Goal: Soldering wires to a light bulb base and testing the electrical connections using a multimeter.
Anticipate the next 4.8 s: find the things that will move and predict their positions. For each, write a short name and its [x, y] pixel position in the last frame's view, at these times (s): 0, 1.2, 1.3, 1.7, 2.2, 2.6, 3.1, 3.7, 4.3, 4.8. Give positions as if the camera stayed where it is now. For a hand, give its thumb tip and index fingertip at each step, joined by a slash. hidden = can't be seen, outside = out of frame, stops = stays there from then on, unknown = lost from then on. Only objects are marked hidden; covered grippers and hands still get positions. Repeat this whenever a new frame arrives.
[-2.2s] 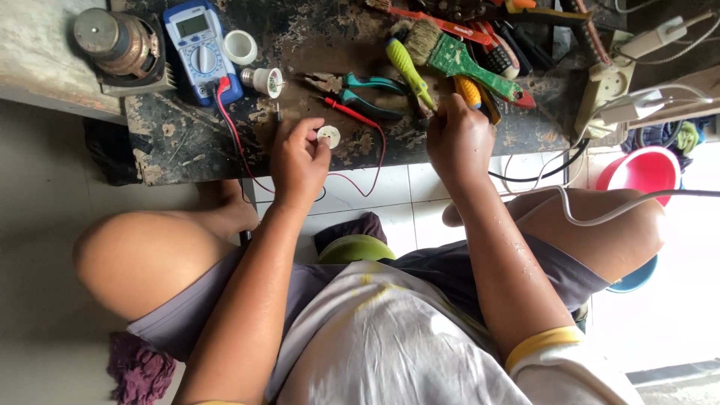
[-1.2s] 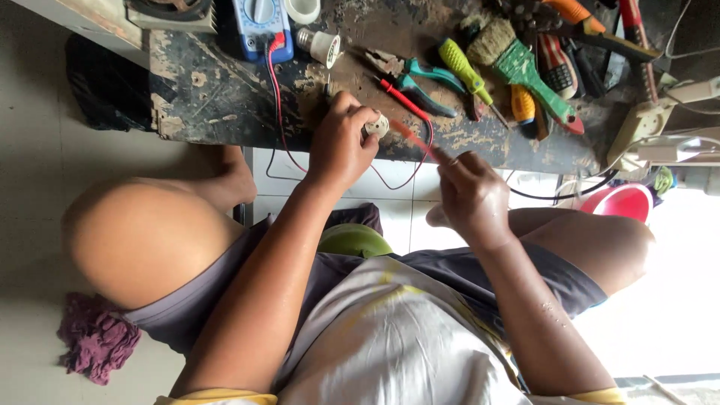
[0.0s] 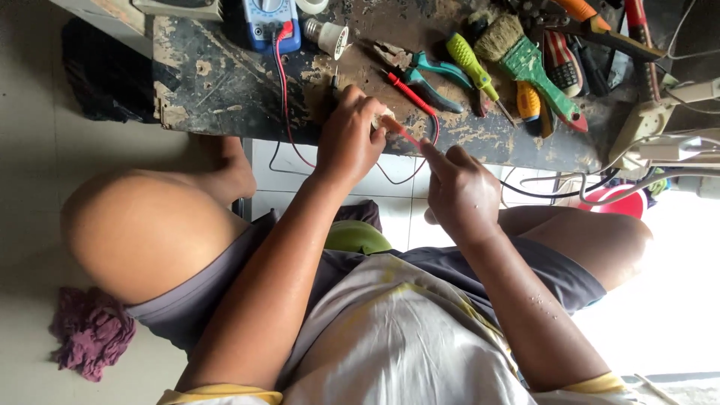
round white LED board: [382, 116] [386, 119] [387, 121] [363, 97] [342, 147] [348, 164] [353, 164] stops
red toothbrush: [421, 146] [438, 146] [441, 151] [440, 176] [428, 186] [407, 193] [401, 188] [405, 185] stops
left hand: [379, 131]/[379, 111] [381, 130]/[380, 110] [380, 132]/[381, 111] [355, 112]/[363, 90] [332, 155]/[326, 163] [340, 175]/[329, 185] [342, 174]/[332, 186] [342, 168]/[334, 178] stops
right hand: [438, 163]/[421, 145] [450, 165]/[441, 142] [453, 172]/[447, 148] [444, 190]/[447, 168] [433, 198]/[432, 189] [417, 206]/[414, 198] [407, 201]/[409, 195] [411, 196]/[411, 190] [409, 199]/[407, 192] [413, 196]/[411, 187]

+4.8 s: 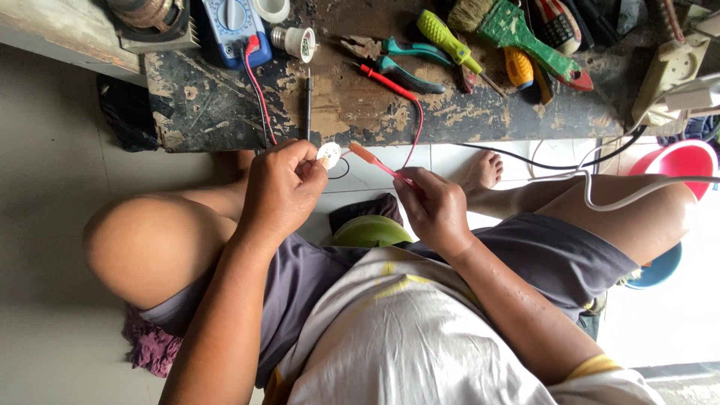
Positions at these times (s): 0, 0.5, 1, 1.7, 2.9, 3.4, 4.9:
round white LED board: [328, 155] [330, 158] [331, 161] [334, 161] [343, 125] [340, 123] [342, 117]
red toothbrush: [390, 171] [389, 170] [395, 167] [404, 165] [440, 18] stops
red multimeter probe: [387, 82] [387, 82] [387, 82] [387, 82] [380, 77] [387, 104] [382, 128]
left hand: [320, 165]/[312, 174] [321, 170]/[315, 181] [321, 173]/[318, 183] [323, 168]/[322, 179] [336, 133]/[327, 145] [335, 132]/[332, 134] [332, 125]/[330, 128]
right hand: [399, 184]/[396, 175] [398, 184]/[397, 176] [406, 181]/[403, 173] [414, 177]/[410, 170] [386, 98]/[392, 88] [390, 112]/[396, 111] [358, 126]/[361, 119]

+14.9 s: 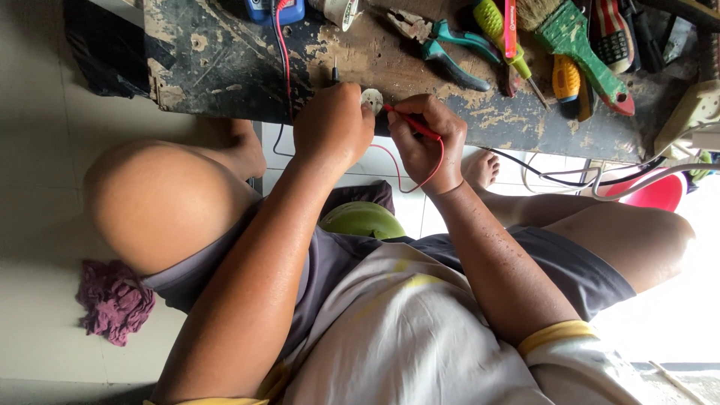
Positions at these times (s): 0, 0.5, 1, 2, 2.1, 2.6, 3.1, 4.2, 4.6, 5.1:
round white LED board: [371, 101] [372, 100] [372, 100] [376, 90] [377, 88] [383, 92] [380, 91] [377, 86] [378, 86] [381, 91]
red multimeter probe: [414, 124] [414, 123] [414, 123] [407, 177] [403, 178] [403, 176] stops
right hand: [393, 116]/[394, 110] [396, 116]/[396, 110] [394, 114]/[395, 109] [394, 162]/[388, 158] [392, 159]/[386, 157] [394, 161]/[388, 159] [394, 158]/[388, 157] [393, 159]/[388, 153] stops

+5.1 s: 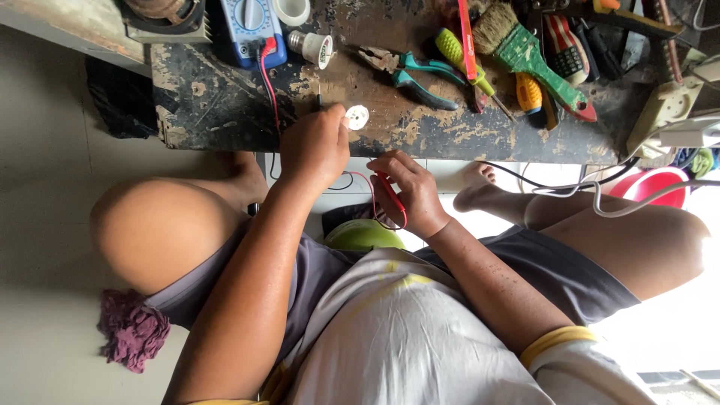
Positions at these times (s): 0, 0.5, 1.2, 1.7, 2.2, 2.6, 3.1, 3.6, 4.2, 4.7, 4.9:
round white LED board: [357, 117] [358, 120] [372, 107] stops
red multimeter probe: [389, 189] [395, 192] [437, 116] [436, 126] [439, 127] [437, 126] [434, 124] [461, 85] [462, 38] stops
white screw-in bulb base: [312, 47] [312, 47] [312, 47] [317, 45] [355, 51] [362, 85] [351, 88] [344, 94] [358, 93] [364, 117] [366, 123]
left hand: [342, 124]/[344, 130] [346, 123]/[345, 133] [368, 113]/[362, 109] [307, 81]/[326, 30] [354, 67]/[350, 21] [362, 97]/[363, 61] [359, 118]/[344, 60] [316, 95]/[343, 62] [333, 88]/[355, 69] [347, 112]/[360, 94] [352, 134]/[372, 106]
right hand: [371, 178]/[367, 168] [377, 180]/[369, 169] [438, 98]/[431, 83] [427, 109]/[426, 88] [430, 108]/[429, 90] [428, 107]/[427, 90] [423, 108]/[425, 87] [447, 74]/[439, 61] [392, 93]/[388, 86] [388, 123]/[390, 119] [394, 124]/[393, 127]

